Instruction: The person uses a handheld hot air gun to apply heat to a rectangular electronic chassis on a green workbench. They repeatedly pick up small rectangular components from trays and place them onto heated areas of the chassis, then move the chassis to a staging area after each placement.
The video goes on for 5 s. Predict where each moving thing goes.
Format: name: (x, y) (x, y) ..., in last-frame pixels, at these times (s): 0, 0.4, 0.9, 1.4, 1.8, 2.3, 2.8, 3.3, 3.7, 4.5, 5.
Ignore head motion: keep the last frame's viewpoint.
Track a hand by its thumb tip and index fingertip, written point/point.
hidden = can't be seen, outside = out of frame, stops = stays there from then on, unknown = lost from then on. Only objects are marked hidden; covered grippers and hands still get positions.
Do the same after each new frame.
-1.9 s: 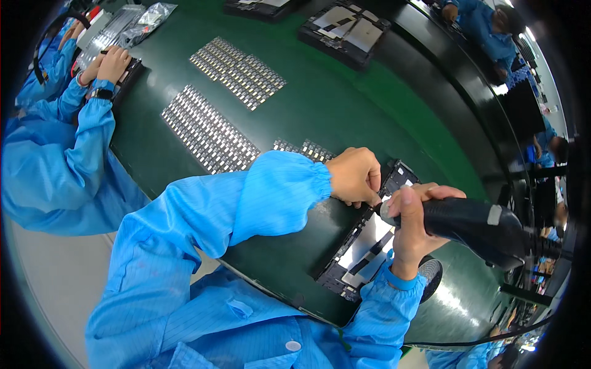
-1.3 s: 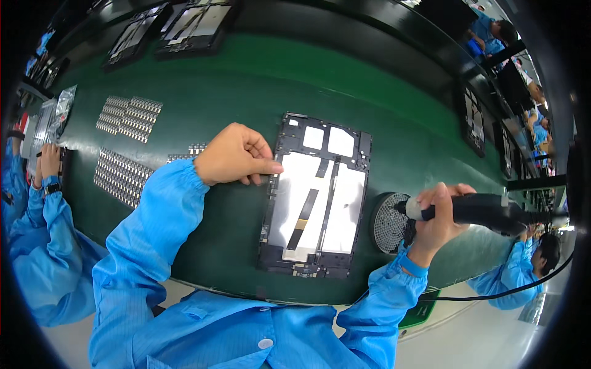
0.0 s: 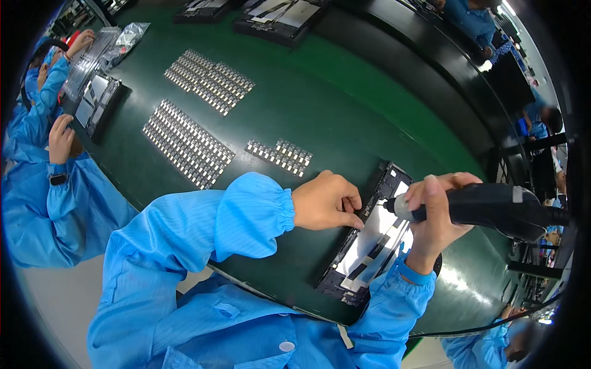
black corded handheld power tool: (473, 207) (464, 195) (472, 215) (461, 259) (451, 250) (445, 239) (499, 275) (499, 281) (499, 279) (498, 305) (495, 304)
black and silver tablet chassis: (369, 238) (369, 238) (378, 240) (393, 57) (391, 50) stops
black and silver tablet chassis: (280, 17) (280, 17) (280, 17) (280, 17) (280, 17) outside (547, 218) (392, 237) (405, 236) (425, 259) (425, 259)
left hand: (358, 225)/(353, 208) (362, 227)/(356, 207) (338, 303)/(354, 292) (353, 89)/(360, 83) (221, 27)/(237, 12) outside (381, 84)/(411, 53) (340, 297)/(351, 292) (351, 304)/(363, 294) (307, 174)/(312, 155) (310, 171)/(309, 151)
right hand: (430, 179)/(459, 170) (417, 171)/(445, 163) (426, 184)/(459, 180) (430, 234)/(457, 230) (413, 230)/(438, 223) (411, 222)/(428, 217) (468, 246)/(493, 238) (489, 258)/(498, 260) (487, 256)/(496, 259) (496, 286)/(505, 278) (495, 286)/(503, 278)

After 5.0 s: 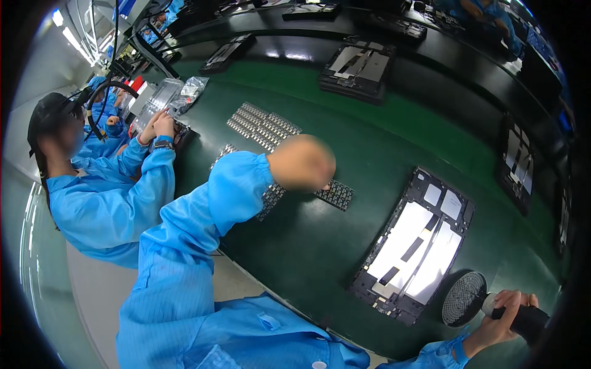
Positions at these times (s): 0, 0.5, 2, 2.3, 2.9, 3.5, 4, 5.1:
black corded handheld power tool: (519, 318) (520, 319) (503, 256) (489, 226) (482, 229) (470, 229) (485, 240) (526, 323)
left hand: (325, 189)/(326, 175) (370, 209)/(375, 200) (411, 236)/(438, 185) (411, 237)/(433, 189) (410, 239)/(433, 192) (321, 165)/(327, 158) (353, 213)/(360, 195) (379, 234)/(381, 232)
right hand: (518, 296)/(530, 286) (517, 293)/(529, 289) (463, 233)/(501, 212) (442, 206)/(480, 187) (423, 211)/(461, 199) (418, 211)/(452, 194) (427, 221)/(471, 189) (513, 293)/(529, 297)

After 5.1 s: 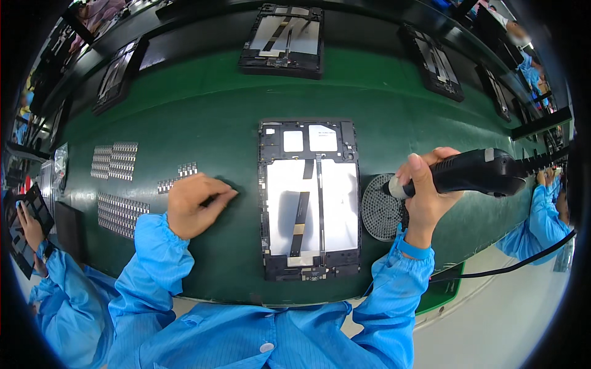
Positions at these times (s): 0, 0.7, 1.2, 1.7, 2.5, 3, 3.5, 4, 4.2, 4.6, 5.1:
black corded handheld power tool: (457, 173) (339, 118) (307, 126) (302, 129) (416, 184) (416, 215) (410, 225) (412, 213) (415, 209) (482, 212) (479, 194)
black and silver tablet chassis: (309, 198) (309, 198) (309, 198) (309, 198) (326, 195) (323, 92) (294, 51) stops
black and silver tablet chassis: (284, 42) (284, 42) (284, 42) (284, 42) (284, 42) (284, 42) (284, 42) (226, 22) (207, 25) (365, 200) (357, 204)
left hand: (229, 192)/(227, 189) (258, 207)/(260, 200) (243, 192)/(254, 186) (245, 194)/(256, 189) (284, 267)/(289, 248) (303, 150)/(308, 122) (194, 82)/(209, 52) (182, 45)/(187, 29) (139, 47)/(142, 28) (246, 218)/(256, 193) (326, 277)/(337, 270)
right hand: (412, 156)/(438, 148) (272, 117)/(314, 69) (256, 131)/(288, 91) (254, 134)/(286, 97) (451, 205)/(419, 125) (448, 236)/(392, 187) (400, 252)/(379, 199) (361, 245)/(385, 190) (356, 226)/(388, 185) (444, 198)/(468, 188) (453, 179)/(468, 173)

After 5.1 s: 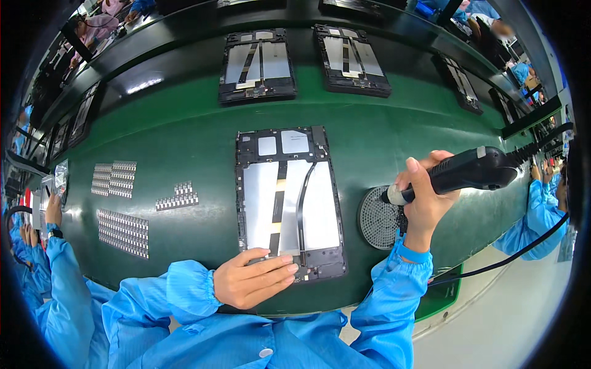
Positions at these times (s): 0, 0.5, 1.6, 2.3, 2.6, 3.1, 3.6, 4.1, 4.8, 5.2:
black corded handheld power tool: (452, 174) (456, 171) (386, 141) (348, 121) (346, 124) (324, 125) (324, 121) (300, 116) (293, 125) (368, 142)
black and silver tablet chassis: (289, 203) (309, 198) (315, 206) stops
left hand: (275, 283)/(286, 276) (296, 280)/(311, 271) (277, 182)/(276, 180) (284, 180)/(284, 181) (287, 180)/(287, 176) (288, 182)/(287, 179) (289, 185)/(288, 185) (287, 186)/(284, 180) (287, 184)/(284, 178) (231, 192)/(232, 185)
right hand: (411, 161)/(434, 152) (416, 158)/(436, 153) (310, 143)/(350, 100) (288, 134)/(313, 99) (284, 130)/(317, 88) (263, 133)/(296, 90) (261, 131)/(296, 85) (248, 122)/(282, 77) (245, 141)/(272, 99) (300, 147)/(347, 69)

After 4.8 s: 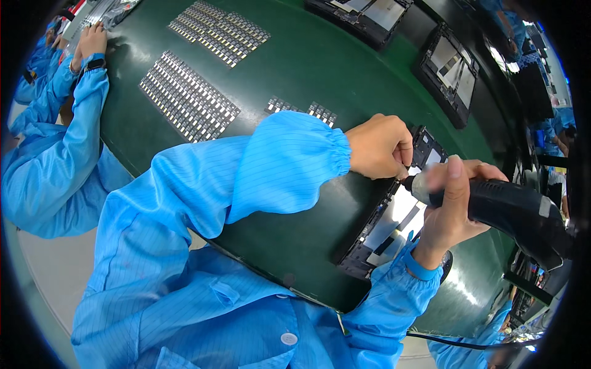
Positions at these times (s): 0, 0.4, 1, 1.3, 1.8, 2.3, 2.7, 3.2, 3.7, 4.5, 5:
black corded handheld power tool: (489, 203) (503, 259) (480, 280) (482, 274) (481, 273) (491, 277) (489, 214) (496, 190) (494, 188) (492, 279) (456, 286)
black and silver tablet chassis: (392, 210) (392, 210) (392, 210) (392, 210) (392, 210) (392, 210) (392, 210) (392, 210) (392, 210) (409, 205) (448, 97)
left hand: (400, 174)/(399, 166) (355, 142)/(357, 134) (300, 124)/(302, 104) (301, 119)/(302, 106) (326, 174)/(330, 170) (351, 210)/(360, 204) (342, 178)/(351, 172) (333, 147)/(339, 140) (328, 150)/(338, 146) (338, 254)/(361, 245) (413, 139)/(422, 131)
right hand: (448, 159)/(487, 160) (490, 233)/(524, 209) (477, 255)/(487, 261) (474, 245)/(484, 252) (471, 243)/(481, 249) (486, 248)/(506, 247) (462, 175)/(483, 177) (459, 149)/(483, 150) (453, 146)/(479, 149) (491, 277)/(509, 243) (447, 305)/(462, 254)

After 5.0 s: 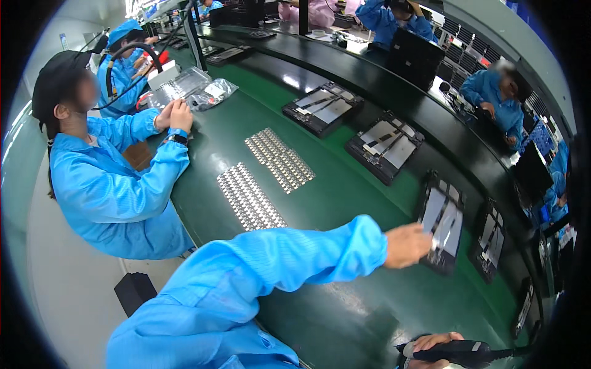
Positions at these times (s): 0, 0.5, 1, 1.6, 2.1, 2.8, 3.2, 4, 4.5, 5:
black corded handheld power tool: (452, 353) (442, 351) (445, 343) outside (489, 360) (491, 361) (493, 359) (496, 315) (495, 313) (490, 301)
black and silver tablet chassis: (441, 221) (442, 186) stops
black and silver tablet chassis: (385, 146) (385, 146) (397, 129) (411, 288) (399, 316) (415, 326) stops
left hand: (414, 260)/(422, 253) (337, 152)/(359, 138) (366, 126)/(379, 117) (380, 294)/(410, 285) (357, 365)/(375, 357) (395, 316)/(403, 315) (391, 308)/(395, 302) (423, 303)/(421, 298) stops
right hand: (445, 367)/(456, 330) (410, 344)/(440, 331) (408, 336)/(437, 324) (480, 351)/(491, 353) (482, 340)/(492, 342) (484, 342)/(492, 345) (485, 342)/(496, 343) (472, 298)/(493, 290) (475, 295)/(495, 287) (464, 285)/(484, 278)

